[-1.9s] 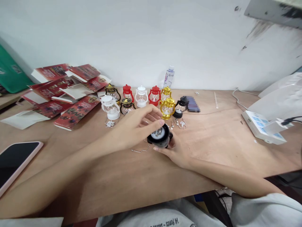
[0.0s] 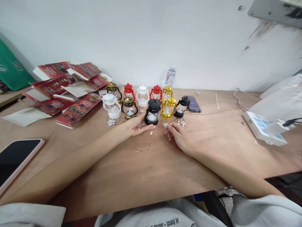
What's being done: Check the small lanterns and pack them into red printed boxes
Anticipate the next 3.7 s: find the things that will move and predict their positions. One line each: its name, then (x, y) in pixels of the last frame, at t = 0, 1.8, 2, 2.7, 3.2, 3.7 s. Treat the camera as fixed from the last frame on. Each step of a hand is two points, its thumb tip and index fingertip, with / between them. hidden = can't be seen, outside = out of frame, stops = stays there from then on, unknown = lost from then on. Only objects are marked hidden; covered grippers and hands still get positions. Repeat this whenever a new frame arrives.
black mini lantern: (152, 113) (151, 110) (153, 113) (155, 115) (156, 122) (158, 122)
silver button battery: (167, 127) hidden hidden (158, 112) (159, 119) hidden
left hand: (152, 112)/(154, 117) (152, 116)/(156, 103) (153, 121)/(153, 117) (154, 123)/(154, 121) (153, 126)/(156, 129) (156, 125)/(157, 128)

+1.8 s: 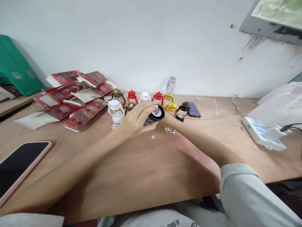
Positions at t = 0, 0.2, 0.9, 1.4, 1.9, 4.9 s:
black mini lantern: (155, 115) (156, 117) (159, 119) (159, 126) (161, 125) (172, 131)
silver button battery: hidden hidden (161, 116) (162, 123) hidden hidden
left hand: (155, 120)/(160, 108) (156, 125)/(156, 121) (158, 127)/(157, 124) (157, 130)/(159, 132) (159, 129)/(160, 131) unknown

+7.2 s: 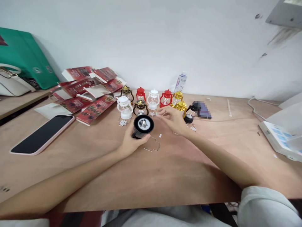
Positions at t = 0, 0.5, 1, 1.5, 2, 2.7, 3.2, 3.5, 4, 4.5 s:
black mini lantern: (143, 126) (146, 130) (146, 129) (147, 130) (146, 131) (147, 133) (148, 135) (149, 136) (150, 138) (147, 131)
white battery cover: (158, 115) (158, 120) (154, 122) (152, 124) (148, 129) (150, 132) (151, 134) (152, 135) (155, 137) (151, 129)
left hand: (150, 135)/(145, 125) (151, 138)/(147, 123) (151, 138)/(147, 125) (150, 139)/(147, 126) (150, 139)/(147, 127) (153, 141)/(147, 127) (154, 143)/(148, 128) (153, 144)/(148, 129) (152, 146)/(148, 132) (152, 140)/(147, 128)
right hand: (157, 117)/(159, 119) (160, 114)/(166, 121) (159, 124)/(153, 120) (153, 131)/(155, 132) (153, 133)/(153, 136) (156, 136)/(156, 140) (159, 137)/(157, 143) (160, 137)/(158, 143) (153, 143)/(153, 123) (152, 129)/(151, 121)

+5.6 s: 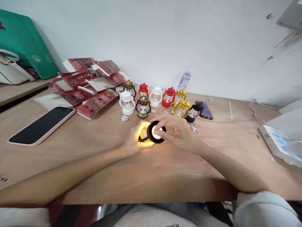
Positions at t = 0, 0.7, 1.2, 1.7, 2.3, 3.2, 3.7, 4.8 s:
black mini lantern: (152, 132) (147, 123) (148, 124) (150, 125) (149, 126) stops
white battery cover: hidden (151, 119) (151, 120) (153, 123) (153, 123) (156, 127) stops
small white plastic tab: hidden (162, 133) (161, 133) hidden hidden (156, 123) stops
left hand: (153, 140)/(152, 128) (153, 133)/(148, 123) (153, 133)/(148, 123) (154, 134)/(149, 123) (154, 135)/(149, 124) (156, 139)/(152, 127) (156, 139)/(152, 127) (156, 138)/(153, 124)
right hand: (155, 132)/(157, 133) (164, 125)/(163, 126) (163, 133)/(164, 133) (163, 131)/(162, 132) (161, 129)/(161, 127) (159, 121)/(158, 123) (161, 122)/(160, 123) (161, 124)/(160, 125)

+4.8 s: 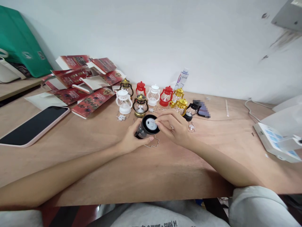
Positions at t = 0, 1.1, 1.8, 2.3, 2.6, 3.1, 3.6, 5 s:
black mini lantern: (148, 127) (150, 129) (151, 130) (149, 132) (164, 113) (165, 126) stops
bent wire lantern handle: (152, 143) (152, 143) (152, 143) (152, 143) (152, 143) (153, 139) (153, 142) (176, 105)
left hand: (154, 137)/(150, 123) (154, 139)/(150, 127) (154, 140)/(150, 127) (154, 141)/(146, 120) (156, 148)/(152, 134) (150, 140)/(146, 142) (154, 145)/(146, 143) (166, 104)/(170, 98)
right hand: (158, 123)/(156, 124) (159, 124)/(159, 129) (157, 129)/(158, 122) (160, 127)/(153, 123) (158, 126)/(158, 120) (156, 134)/(161, 125) (156, 132)/(165, 121) (156, 132)/(163, 122)

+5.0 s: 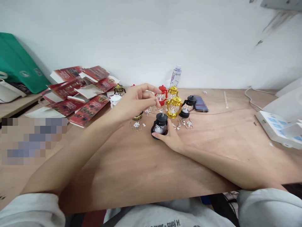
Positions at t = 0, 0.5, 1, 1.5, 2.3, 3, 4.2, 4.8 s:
black mini lantern: (160, 126) (160, 127) (159, 127) (159, 128) (161, 130) (161, 130) (161, 132) (160, 133)
bent wire lantern handle: (157, 107) (157, 115) (154, 114) (154, 115) (154, 117) (154, 116) (153, 117) (153, 118)
left hand: (155, 105)/(159, 98) (169, 111)/(162, 111) (159, 104)/(153, 113) (157, 107)/(154, 114) (155, 105)/(154, 112) (155, 106)/(155, 111) (159, 110)/(154, 113) (159, 111)/(154, 114)
right hand: (153, 134)/(159, 122) (152, 134)/(159, 122) (152, 137)/(159, 120) (152, 138)/(158, 121) (153, 139)/(159, 125) (153, 138)/(160, 123) (153, 142)/(160, 128) (152, 142)/(160, 129)

